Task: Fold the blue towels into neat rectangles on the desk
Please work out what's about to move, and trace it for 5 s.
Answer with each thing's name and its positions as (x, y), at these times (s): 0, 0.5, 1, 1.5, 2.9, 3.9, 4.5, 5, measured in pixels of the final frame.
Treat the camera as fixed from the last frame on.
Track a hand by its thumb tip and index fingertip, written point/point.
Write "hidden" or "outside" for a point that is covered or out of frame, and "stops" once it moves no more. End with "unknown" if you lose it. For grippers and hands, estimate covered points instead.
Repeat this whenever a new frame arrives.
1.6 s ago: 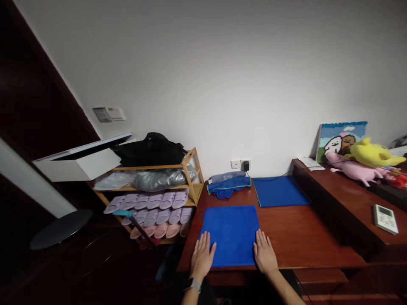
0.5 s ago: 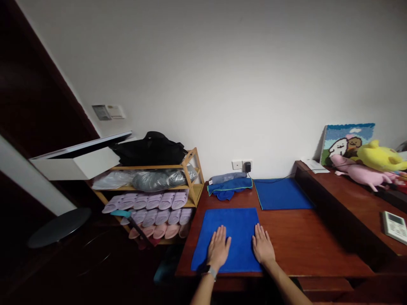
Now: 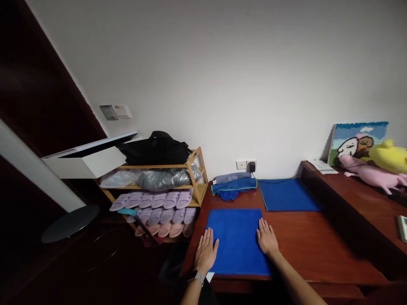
blue towel with white tag: (236, 241) (236, 241) (236, 241) (236, 241) (236, 241) (236, 241) (236, 241) (223, 250)
folded blue towel with green trim: (287, 195) (287, 195) (287, 195) (287, 195) (287, 194) (303, 237) (306, 243) (306, 243)
left hand: (217, 240)/(212, 229) (257, 230)/(254, 218) (219, 232)/(213, 221) (220, 230)/(215, 220) (217, 220)/(212, 212) (204, 274)/(207, 255) (192, 279)/(203, 264) unknown
right hand: (258, 230)/(260, 221) (258, 231)/(259, 221) (257, 229)/(259, 220) (255, 220)/(257, 212) (275, 209)/(275, 202) (284, 268)/(281, 252) (268, 278)/(264, 259) (261, 277)/(253, 271)

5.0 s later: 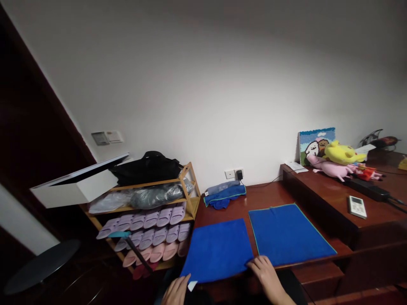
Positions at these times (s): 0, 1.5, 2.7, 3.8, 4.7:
blue towel with white tag: (218, 250) (286, 229) (283, 225) (273, 196) (262, 193)
right hand: (253, 267)/(245, 264) (325, 244)/(320, 243) (289, 216)/(288, 208) (263, 206)/(263, 199) (245, 194)/(244, 190)

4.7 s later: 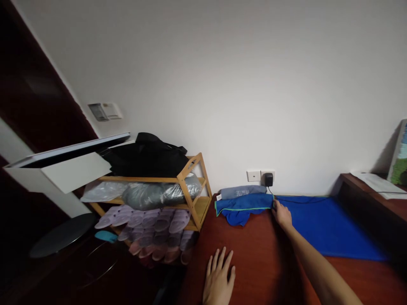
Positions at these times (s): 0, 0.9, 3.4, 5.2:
lighter blue towel with green trim: (245, 203) (251, 212) hidden hidden
crumpled dark blue towel: (237, 219) (246, 233) (229, 195) (229, 195)
left hand: (231, 267)/(233, 250) (236, 270)/(235, 256) (276, 274)/(277, 301) outside
right hand: (274, 209)/(273, 201) (253, 171)/(248, 169) unknown

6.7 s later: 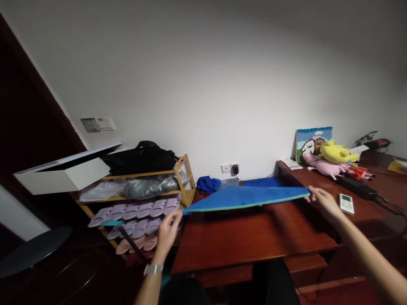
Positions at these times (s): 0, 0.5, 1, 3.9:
lighter blue towel with green trim: (245, 197) (243, 228) (243, 236) (242, 232)
left hand: (181, 214)/(181, 213) (190, 263)/(191, 260) (182, 280)/(186, 271) (218, 219)/(218, 220)
right hand: (308, 189)/(315, 198) (302, 241)/(306, 250) (307, 255)/(309, 263) (318, 264)/(317, 266)

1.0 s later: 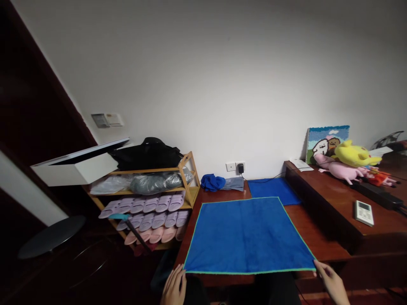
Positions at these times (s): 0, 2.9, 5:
left hand: (184, 277)/(188, 269) (220, 223)/(221, 223) (237, 209)/(237, 206)
right hand: (315, 265)/(318, 273) (327, 275)/(325, 276) (231, 213)/(229, 207)

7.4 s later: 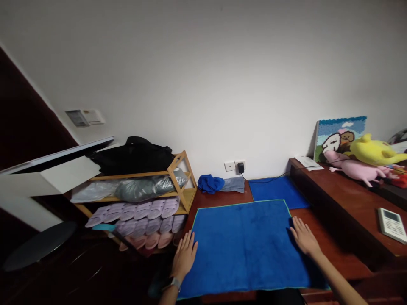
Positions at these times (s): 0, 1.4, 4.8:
lighter blue towel with green trim: (245, 247) (245, 247) (200, 263)
left hand: (199, 244)/(197, 232) (193, 280)/(190, 262) outside
right hand: (288, 230)/(290, 220) (304, 270)/(298, 255) (207, 203)/(208, 205)

